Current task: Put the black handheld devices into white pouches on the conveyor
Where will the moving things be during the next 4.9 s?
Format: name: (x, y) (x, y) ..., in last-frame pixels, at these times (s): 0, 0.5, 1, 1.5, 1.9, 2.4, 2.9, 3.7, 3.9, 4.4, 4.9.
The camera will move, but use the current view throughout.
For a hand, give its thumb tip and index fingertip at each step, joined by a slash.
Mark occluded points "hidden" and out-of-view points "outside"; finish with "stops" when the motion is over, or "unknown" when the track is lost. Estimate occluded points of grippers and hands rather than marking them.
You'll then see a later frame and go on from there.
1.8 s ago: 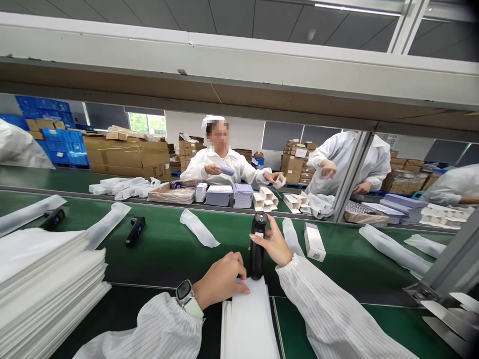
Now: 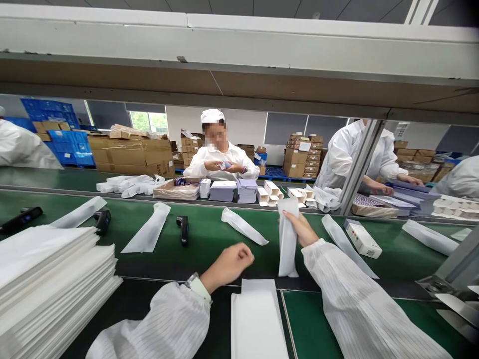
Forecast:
black handheld device: (183, 229) (183, 229) (201, 231) (226, 230) (257, 231) (266, 223) (315, 262) (286, 231) hidden hidden hidden
white pouch: (288, 237) (310, 240) (342, 244) stops
white pouch: (258, 317) (256, 311) (251, 315) (255, 315) (263, 312) (267, 302) (267, 301) (268, 305) (268, 294) (249, 300) (330, 273)
left hand: (255, 256)/(253, 259) (260, 307)/(254, 295) (251, 296)/(250, 288) (253, 286)/(243, 289) (260, 285)/(243, 285) (255, 266)/(249, 275) (251, 258)/(246, 261) (267, 290)/(263, 288) (264, 275)/(259, 277) (255, 250)/(250, 252) (254, 314)/(247, 297)
right hand: (284, 215)/(284, 215) (277, 224)/(279, 212) (207, 252)/(207, 240) (233, 232)/(233, 231) (256, 236)/(259, 210) (273, 218)/(278, 206) (320, 280)/(319, 267) (283, 214)/(283, 206) (268, 224)/(268, 219) (259, 276)/(257, 291) unknown

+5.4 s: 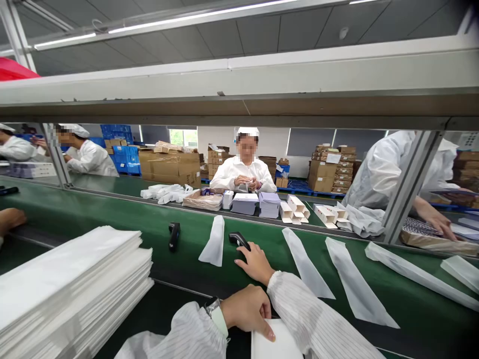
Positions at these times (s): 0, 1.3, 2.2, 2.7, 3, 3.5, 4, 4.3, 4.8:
black handheld device: (240, 242) hidden (313, 298) hidden hidden hidden hidden hidden hidden
black handheld device: (174, 236) (174, 236) (174, 236) (174, 236) (174, 236) (174, 236) (254, 245) (292, 249) (282, 265)
white pouch: (275, 341) (281, 354) (299, 358) (292, 343) (301, 300) outside stops
left hand: (275, 347)/(267, 328) (278, 316)/(270, 317) (295, 306)/(281, 309) (290, 278)/(280, 293) (272, 261)/(269, 254) (280, 324)/(272, 308) (273, 340)/(265, 327) (276, 321)/(274, 324) (280, 316)/(269, 315)
right hand: (240, 259)/(238, 248) (309, 253)/(320, 230) (282, 263)/(282, 289) (299, 286)/(272, 291) (295, 261)/(290, 259) (316, 244)/(323, 226) (259, 250)/(258, 251) (291, 242)/(300, 225) (281, 254)/(286, 234)

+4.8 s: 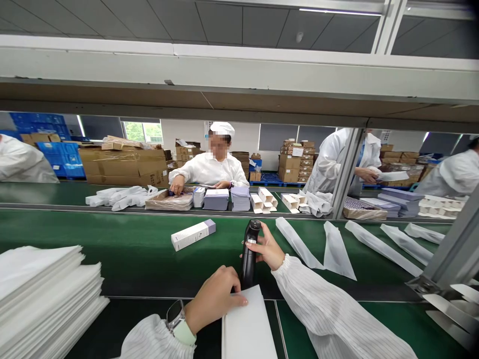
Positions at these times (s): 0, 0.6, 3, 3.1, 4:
white pouch: (249, 323) (250, 315) (343, 253) stops
left hand: (249, 299)/(239, 302) (248, 272)/(240, 282) unknown
right hand: (248, 243)/(254, 224) (239, 253)/(246, 248) unknown

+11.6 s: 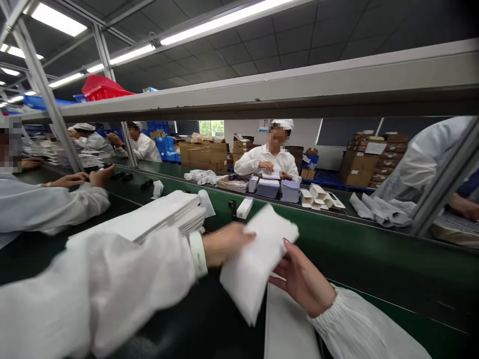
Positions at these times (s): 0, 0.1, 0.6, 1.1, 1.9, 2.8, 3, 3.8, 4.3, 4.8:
black handheld device: (233, 208) (233, 208) (233, 208) (233, 208) (233, 208) (233, 208) (283, 211) (294, 211) hidden hidden
bunch of white pouches: (258, 261) (277, 295) (288, 307) (288, 303) (287, 293) (293, 257) stops
white pouch: hidden hidden hidden hidden hidden (287, 236) (285, 233) (296, 223) (292, 204) (304, 216)
right hand: (284, 243)/(268, 243) (294, 251)/(279, 251) (289, 281)/(282, 277) (304, 273)/(308, 257) (300, 282)/(304, 270) (294, 256)/(297, 264) (292, 219)/(288, 215) (295, 203)/(299, 195) (308, 218)/(287, 225) (313, 205)/(310, 209)

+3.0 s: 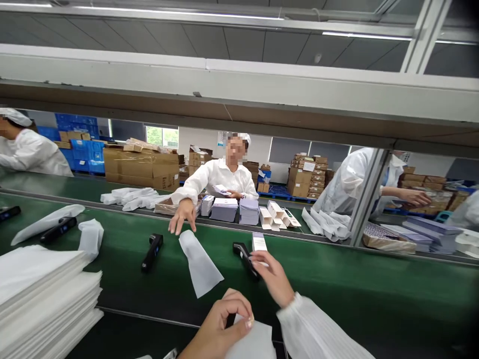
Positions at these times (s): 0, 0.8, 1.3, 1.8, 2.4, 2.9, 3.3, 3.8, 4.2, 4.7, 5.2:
black handheld device: (246, 259) (262, 264) hidden hidden hidden hidden hidden hidden hidden hidden hidden
black handheld device: (152, 252) (152, 252) (152, 252) (152, 252) (210, 265) (271, 266) (292, 292) (283, 306) hidden hidden hidden
white pouch: (253, 341) outside (268, 337) (276, 271) (371, 311) stops
white pouch: hidden hidden hidden outside outside outside outside outside outside hidden (293, 279)
left hand: (257, 320)/(251, 336) (257, 305)/(251, 315) (255, 239)/(251, 248) outside/(254, 349) outside (251, 338)/(245, 335) (255, 334)/(253, 336) (266, 337)/(247, 339) (270, 310)/(255, 324) (250, 273)/(251, 275) (260, 346)/(254, 338)
right hand: (259, 264)/(253, 257) (262, 246)/(264, 229) (287, 294)/(255, 299) (280, 234)/(276, 239) (212, 278)/(218, 273) (263, 264)/(269, 246) (281, 268)/(286, 242) (271, 267)/(280, 250) (264, 277)/(266, 296) outside/(237, 320) (292, 263)/(296, 256)

